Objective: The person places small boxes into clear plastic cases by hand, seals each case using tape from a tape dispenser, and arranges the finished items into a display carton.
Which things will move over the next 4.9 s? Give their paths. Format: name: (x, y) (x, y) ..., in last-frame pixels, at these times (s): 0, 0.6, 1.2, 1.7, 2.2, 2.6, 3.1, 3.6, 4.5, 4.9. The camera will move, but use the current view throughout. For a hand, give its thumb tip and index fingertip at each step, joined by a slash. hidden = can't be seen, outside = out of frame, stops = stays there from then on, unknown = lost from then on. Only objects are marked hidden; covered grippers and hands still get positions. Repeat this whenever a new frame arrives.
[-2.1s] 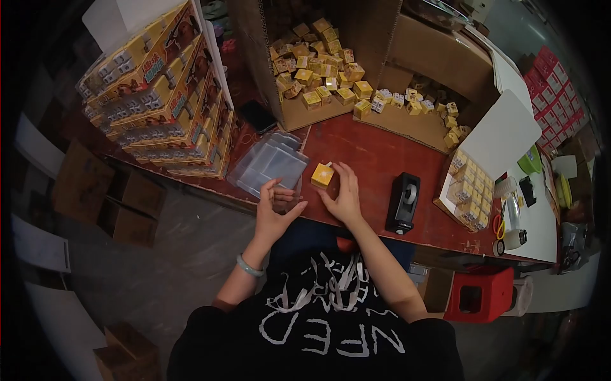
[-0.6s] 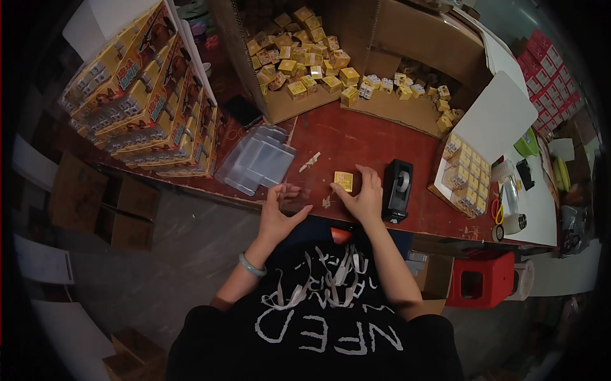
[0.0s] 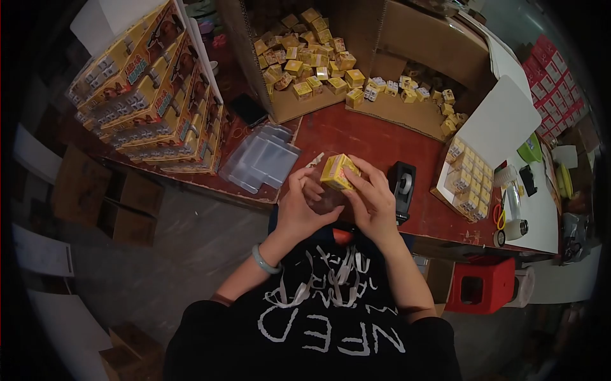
small yellow box: (339, 171) (342, 195) (356, 216) (362, 212) (365, 211) (385, 222) (374, 223) (376, 221) (404, 243) (409, 223)
clear plastic case: (323, 194) (341, 198) (356, 215) (361, 211) (365, 210) (385, 221) (375, 223) (377, 221) (403, 242) (408, 223)
left hand: (340, 209)/(313, 172) (357, 217)/(332, 172) (369, 230)/(351, 195) (372, 230)/(350, 185) (379, 224)/(360, 179) (384, 235)/(391, 219) (371, 236)/(384, 227) (376, 240)/(388, 228) (401, 267)/(410, 225) (409, 246)/(410, 201)
right hand: (348, 192)/(346, 170) (354, 213)/(354, 190) (367, 204)/(362, 189) (373, 205)/(370, 189) (374, 208)/(369, 197) (417, 209)/(415, 210) (407, 210)/(402, 211) (394, 230)/(393, 230) (415, 241)/(415, 202) (420, 229)/(429, 226)

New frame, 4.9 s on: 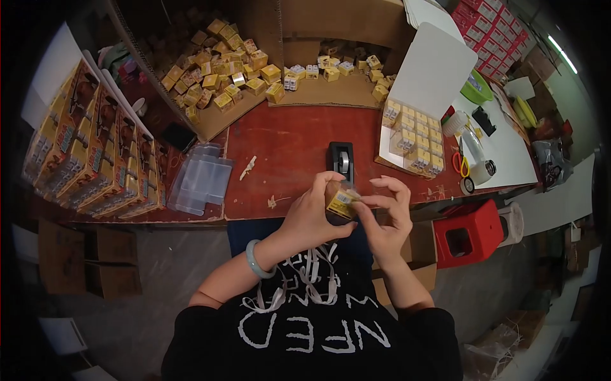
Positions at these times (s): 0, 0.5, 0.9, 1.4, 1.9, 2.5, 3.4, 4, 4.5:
small yellow box: (343, 202) (316, 181) (315, 217) (290, 188) (289, 190) (292, 213) (312, 221) (308, 218) (318, 207)
clear plastic case: (342, 203) (316, 184) (321, 219) (293, 187) (293, 189) (295, 214) (316, 221) (314, 219) (323, 206)
yellow and white keychain cube: hidden hidden hidden hidden (361, 90) (374, 168) (376, 185) (376, 184) (383, 168)
left hand: (353, 225)/(339, 179) (344, 202)/(304, 160) (333, 232)/(324, 187) (308, 197)/(291, 173) (308, 199)/(290, 176) (309, 226)/(296, 197) (328, 233)/(317, 203) (326, 231)/(313, 201) (338, 216)/(314, 186)
right hand: (357, 205)/(364, 200) (342, 227)/(338, 176) (342, 204)/(342, 206) (361, 92)/(365, 86) (360, 94)/(366, 83) (375, 178)/(375, 149) (375, 195)/(387, 184) (386, 202)/(390, 196) (382, 178)/(388, 159)

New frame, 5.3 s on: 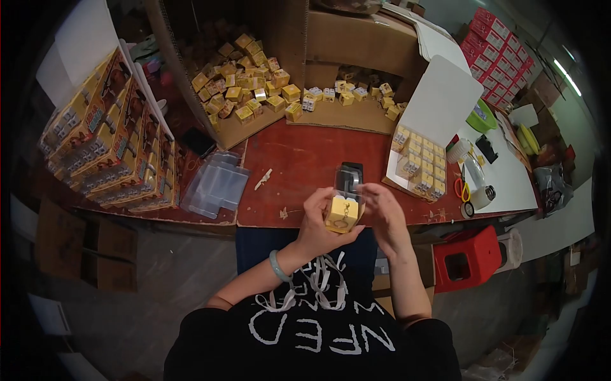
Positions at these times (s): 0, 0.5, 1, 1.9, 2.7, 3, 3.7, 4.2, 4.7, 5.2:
small yellow box: (337, 222) (331, 230) (337, 230) hidden (341, 229) (345, 239) (358, 265) hidden hidden hidden
clear plastic case: (343, 211) (335, 224) (340, 221) (336, 221) (348, 223) (359, 229) (369, 257) (410, 171) (401, 169) (401, 169)
yellow and white keychain cube: (345, 209) (336, 220) (341, 217) hidden (350, 222) (358, 230) (376, 251) hidden hidden hidden
left hand: (360, 227)/(332, 193) (355, 234)/(331, 205) (357, 233)/(329, 194) (339, 240)/(339, 231) (361, 242)/(352, 209) (369, 251)/(364, 211) (370, 248)/(381, 210) (360, 231)/(370, 220) (362, 201)/(363, 183) (376, 200)/(382, 198)
right hand: (374, 197)/(367, 183) (342, 222)/(341, 200) (348, 219)/(343, 206) (355, 205)/(351, 208) (389, 215)/(387, 201) (375, 226)/(364, 205) (385, 270)/(372, 231) (399, 169)/(416, 153) (391, 208)/(383, 181) (373, 254)/(368, 237)

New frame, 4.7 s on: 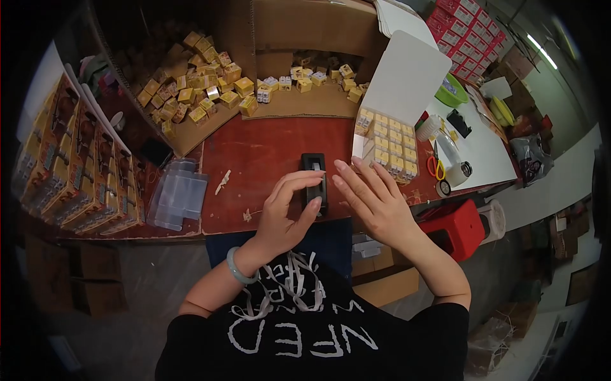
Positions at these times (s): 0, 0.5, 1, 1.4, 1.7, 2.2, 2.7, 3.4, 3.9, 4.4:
clear plastic case: hidden hidden hidden hidden hidden hidden hidden hidden (173, 193) (221, 187)
left hand: (319, 201)/(318, 181) (332, 202)/(340, 197) (354, 219)/(360, 214) (354, 216)/(358, 215) (350, 213)/(354, 213) (342, 214)/(344, 206) (343, 220)/(350, 208) (328, 240)/(331, 224) (196, 200)/(167, 191) (205, 190)/(198, 178)
right hand: (354, 204)/(340, 176) (336, 260)/(327, 243) (335, 276)/(325, 258) (339, 279)/(327, 258) (339, 285)/(324, 262) (339, 299)/(321, 281) (333, 299)/(317, 278) (270, 261)/(264, 227) (296, 228)/(290, 225) (272, 233)/(268, 207)

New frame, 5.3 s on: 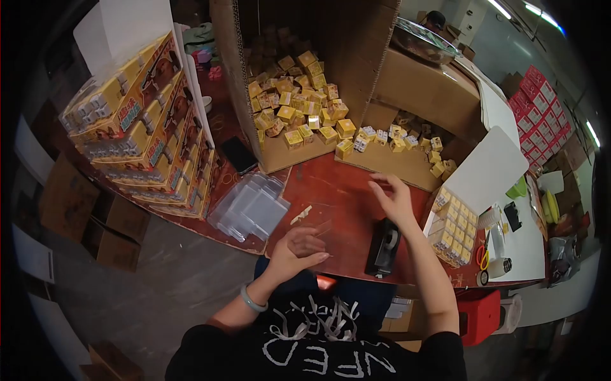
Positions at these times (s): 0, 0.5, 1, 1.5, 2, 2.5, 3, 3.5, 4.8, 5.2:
clear plastic case: (309, 238) (287, 231) (284, 237) (305, 244) (324, 253) (333, 260) (341, 266) (345, 270) (360, 276) (380, 292)
small yellow box: (344, 149) (333, 166) (319, 238) (334, 227) (327, 248) (335, 257) (341, 266) (346, 271) (360, 277) (382, 292)
left hand: (321, 256)/(316, 234) (301, 246)/(282, 216) (298, 251)/(275, 221) (313, 262)/(291, 229) (336, 264)/(317, 227) (344, 271)/(330, 242) (350, 279)/(330, 241) (352, 282)/(336, 242) (357, 288)/(369, 280) (383, 315)/(386, 284)
right hand: (371, 185)/(373, 177) (330, 173)/(334, 150) (320, 250)/(328, 233) (337, 241)/(348, 212) (339, 260)/(335, 241) (353, 262)/(353, 247) (343, 272)/(344, 250) (353, 268)/(347, 252) (375, 276)/(373, 278) (419, 288)/(421, 280)

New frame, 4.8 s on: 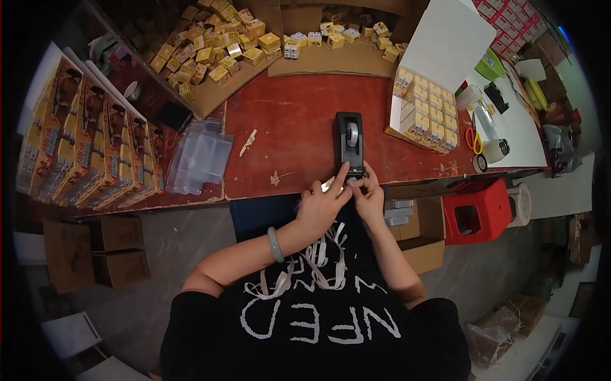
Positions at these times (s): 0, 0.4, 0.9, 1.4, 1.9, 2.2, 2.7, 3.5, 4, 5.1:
clear plastic case: (329, 187) (344, 197) (354, 201) (336, 165) (332, 195) (299, 160) (265, 160) (278, 157) (273, 144) (305, 171)
small yellow box: (329, 187) (346, 196) (355, 201) (336, 162) (324, 196) (293, 163) (261, 163) (272, 159) (270, 147) (299, 187)
yellow and white keychain cube: (291, 50) (291, 50) (291, 50) (291, 50) (291, 50) (291, 50) (298, 59) (308, 85) (311, 86) (305, 169)
left hand: (332, 200)/(341, 188) (357, 225)/(350, 186) (359, 229)/(358, 180) (340, 179)/(323, 136) (338, 209)/(332, 165) (316, 174)/(289, 145) (286, 170)/(256, 148) (296, 167)/(270, 142) (295, 153)/(259, 127) (334, 182)/(276, 157)
right hand: (349, 182)/(348, 185) (394, 181)/(392, 169) (363, 204)/(349, 168) (386, 153)/(348, 150) (347, 169)/(347, 177) (290, 100)/(298, 114) (295, 53)/(299, 57) (303, 79)/(306, 80) (305, 95)/(308, 80) (353, 137)/(348, 106)

